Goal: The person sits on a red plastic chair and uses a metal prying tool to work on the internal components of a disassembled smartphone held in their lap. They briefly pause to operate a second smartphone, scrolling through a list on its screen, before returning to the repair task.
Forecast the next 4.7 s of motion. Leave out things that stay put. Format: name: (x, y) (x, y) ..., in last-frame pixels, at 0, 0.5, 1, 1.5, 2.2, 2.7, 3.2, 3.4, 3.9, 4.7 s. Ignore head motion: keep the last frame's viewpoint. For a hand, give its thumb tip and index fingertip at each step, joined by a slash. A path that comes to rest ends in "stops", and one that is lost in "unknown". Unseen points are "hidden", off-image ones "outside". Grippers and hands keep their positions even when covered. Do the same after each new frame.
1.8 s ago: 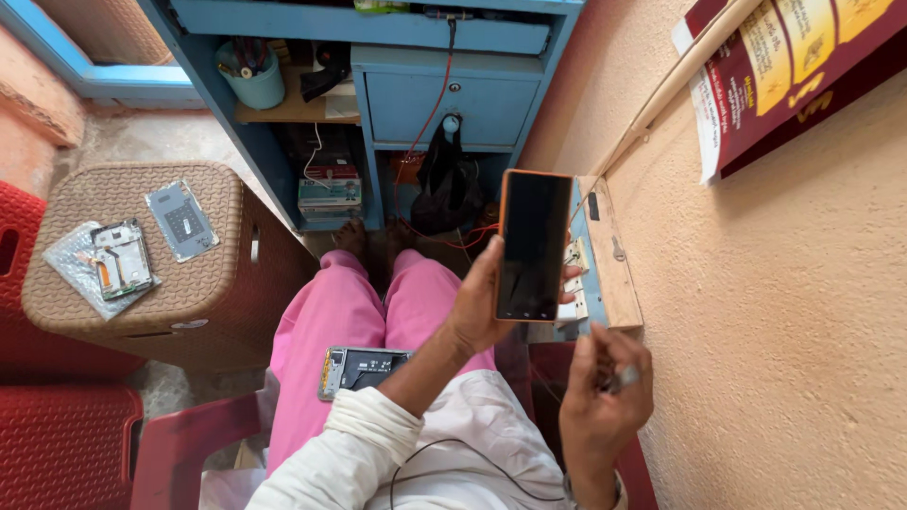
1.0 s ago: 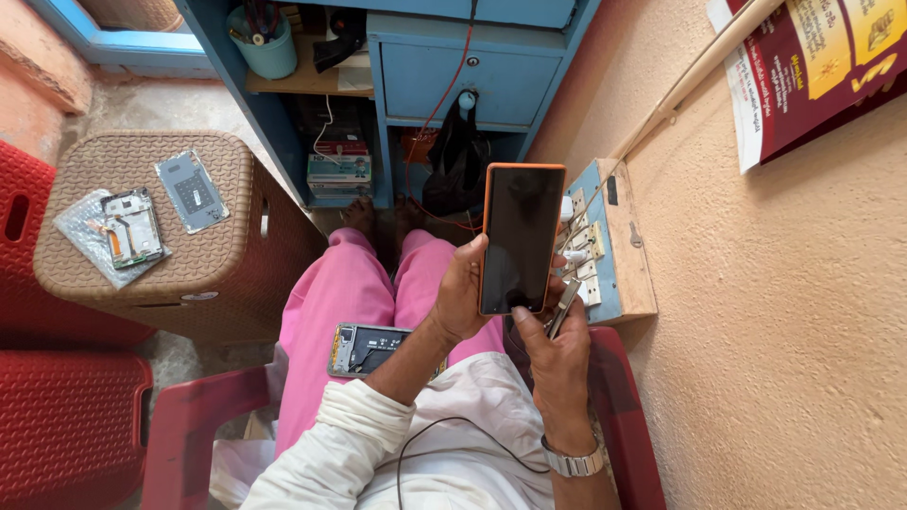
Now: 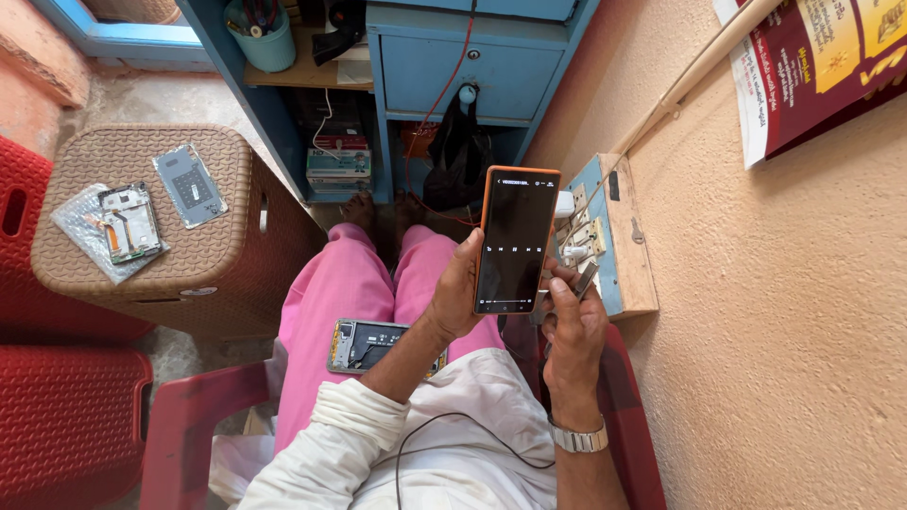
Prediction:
metal prying tool: (582, 282) (554, 291) stops
right hand: (557, 282)/(550, 266) (509, 304)/(531, 270) (508, 304)/(537, 267) (524, 301)/(533, 271) (522, 296)/(534, 271) (522, 302)/(532, 273) (506, 301)/(530, 266) (514, 302)/(528, 270) (528, 303)/(529, 284) (522, 297)/(532, 272)

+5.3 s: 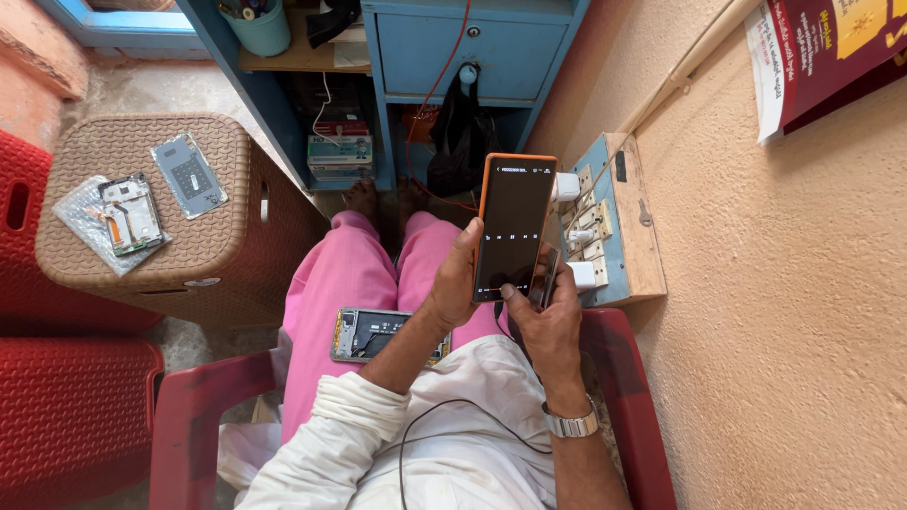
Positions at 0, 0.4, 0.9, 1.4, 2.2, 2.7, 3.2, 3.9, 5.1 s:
metal prying tool: (548, 276) (550, 275) (541, 281) (535, 281) (540, 282) (544, 279) (530, 283) (538, 281) (549, 274)
right hand: (508, 287)/(533, 252) (525, 290)/(530, 262) (500, 298)/(526, 261) (490, 299)/(528, 255) (506, 296)/(526, 260) (514, 281)/(530, 254) (486, 296)/(527, 252) (513, 295)/(527, 260) (525, 283)/(530, 261)

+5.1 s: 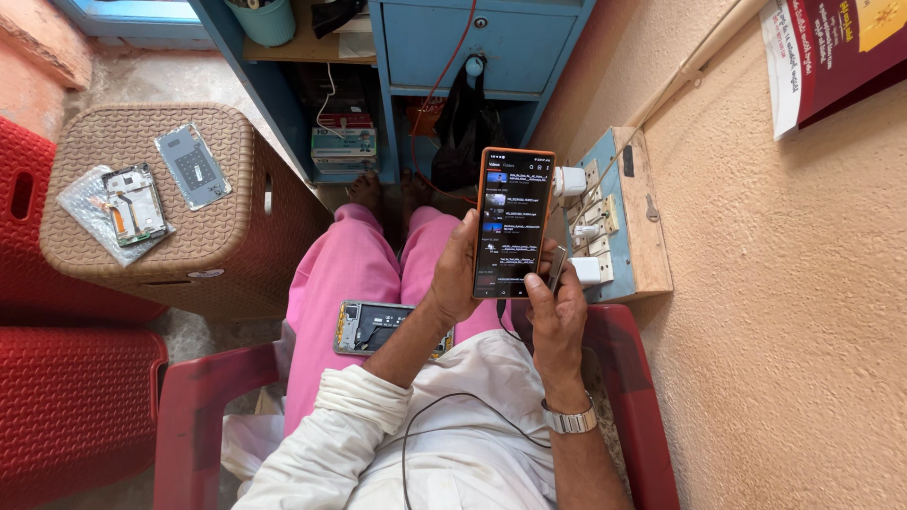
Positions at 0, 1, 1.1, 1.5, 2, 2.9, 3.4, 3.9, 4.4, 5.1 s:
orange smartphone: (513, 222) (515, 226) (517, 228) (520, 232) (522, 233) (526, 236) (523, 231) (522, 231) (512, 226) (514, 227)
metal prying tool: (556, 269) (556, 276) (559, 277) (568, 274) (560, 278) (560, 273) (563, 270) (562, 274) (545, 280) (536, 279)
left hand: (468, 211)/(533, 214) (470, 216)/(534, 219) (471, 218)/(535, 221) (475, 221)/(531, 224) (481, 225)/(533, 228) (483, 227)/(533, 236) (480, 222)/(537, 232) (477, 220)/(538, 232) (464, 216)/(528, 215) (468, 217)/(530, 221)
right hand: (532, 277)/(536, 255) (526, 283)/(538, 252) (525, 276)/(536, 253) (549, 266)/(538, 258) (530, 271)/(537, 257) (543, 274)/(540, 258) (545, 275)/(541, 257) (537, 281)/(540, 256) (510, 293)/(532, 254) (493, 292)/(535, 247)

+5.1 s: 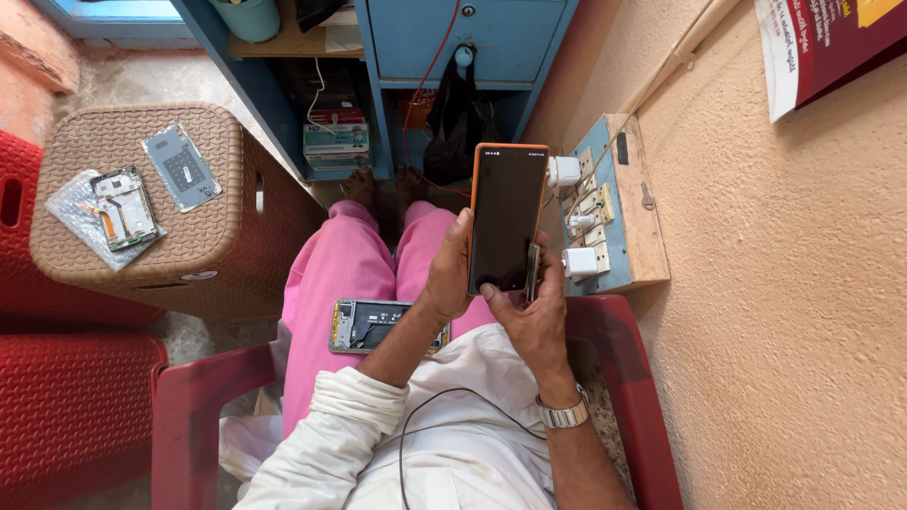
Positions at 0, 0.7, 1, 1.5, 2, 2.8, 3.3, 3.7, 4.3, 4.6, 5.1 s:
metal prying tool: (531, 272) (544, 270) (541, 268) (545, 268) (540, 274) (539, 273) (533, 272) (533, 272) (536, 274) (540, 271) (552, 270)
right hand: (487, 286)/(530, 240) (510, 278)/(530, 241) (508, 273)/(530, 243) (519, 283)/(533, 241) (506, 291)/(530, 245) (510, 289)/(531, 243) (486, 288)/(531, 238) (487, 287)/(529, 238) (506, 288)/(528, 247) (513, 285)/(530, 244) (531, 264)/(528, 249)

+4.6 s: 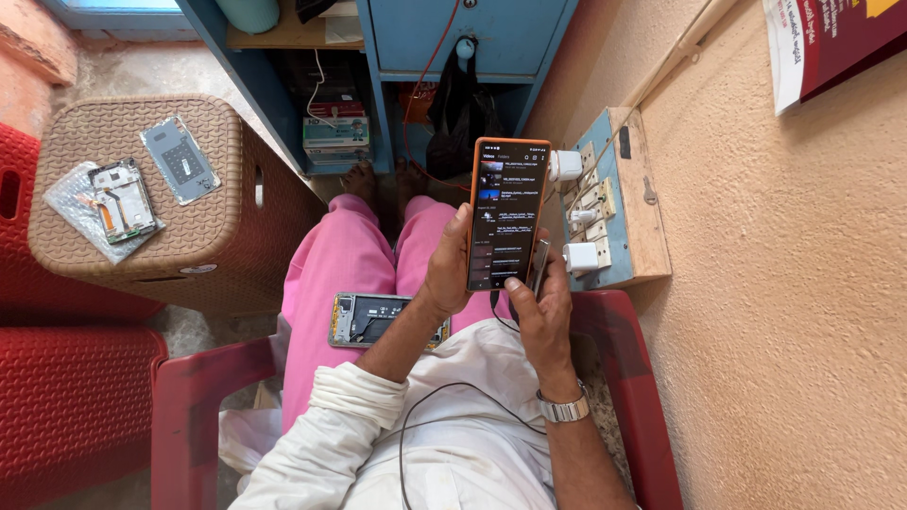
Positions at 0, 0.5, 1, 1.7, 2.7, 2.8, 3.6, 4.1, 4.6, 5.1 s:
metal prying tool: (540, 268) (552, 267) (557, 258) (557, 260) (530, 285) (522, 287) (536, 286) (543, 289) (542, 293) (531, 294)
right hand: (513, 281)/(530, 241) (531, 261)/(528, 245) (543, 261)/(530, 242) (540, 256)/(524, 252) (528, 279)/(525, 250) (521, 283)/(519, 253) (527, 268)/(529, 242) (533, 265)/(530, 240) (532, 269)/(526, 246) (526, 273)/(514, 244)

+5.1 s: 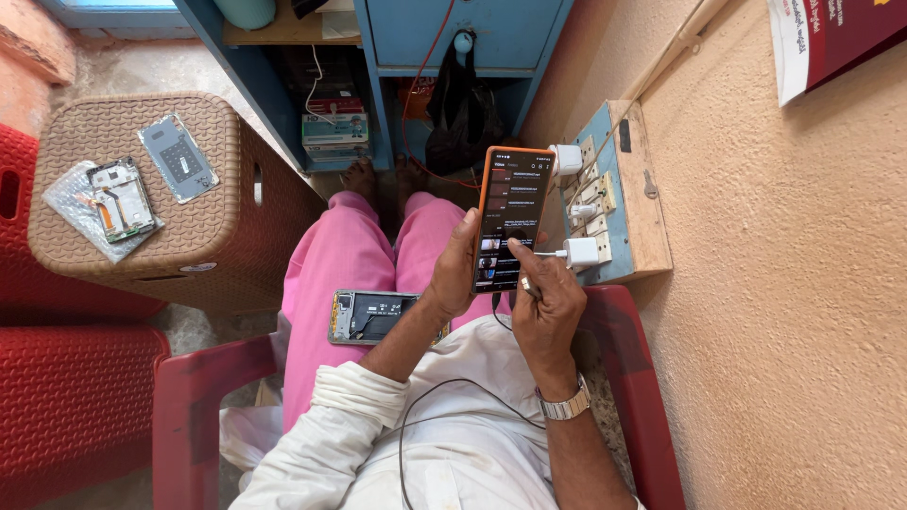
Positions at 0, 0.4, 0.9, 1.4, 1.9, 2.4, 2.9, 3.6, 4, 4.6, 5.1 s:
orange smartphone: (513, 221) (515, 220) (514, 220) (514, 222) (519, 225) (509, 220) (503, 215) (507, 218) (503, 215) (577, 202) (670, 189)
metal prying tool: (530, 288) (520, 287) (518, 286) (519, 287) (512, 284) (543, 287) (558, 264) (549, 261) (545, 261) (677, 293) (776, 344)
left hand: (470, 212)/(526, 215) (471, 212)/(526, 217) (471, 212)/(528, 217) (472, 213)/(529, 219) (476, 217)/(529, 223) (466, 213)/(516, 221) (456, 207)/(517, 207) (462, 210)/(518, 215) (458, 207)/(517, 214) (561, 193)/(580, 187) (710, 177)/(624, 153)
right hand: (525, 267)/(513, 238) (521, 269)/(503, 233) (520, 271)/(503, 235) (519, 270)/(503, 236) (518, 270)/(503, 230) (539, 261)/(532, 234) (516, 258)/(547, 233) (509, 264)/(541, 233) (506, 270)/(537, 230) (639, 263)/(664, 246) (742, 304)/(770, 286)

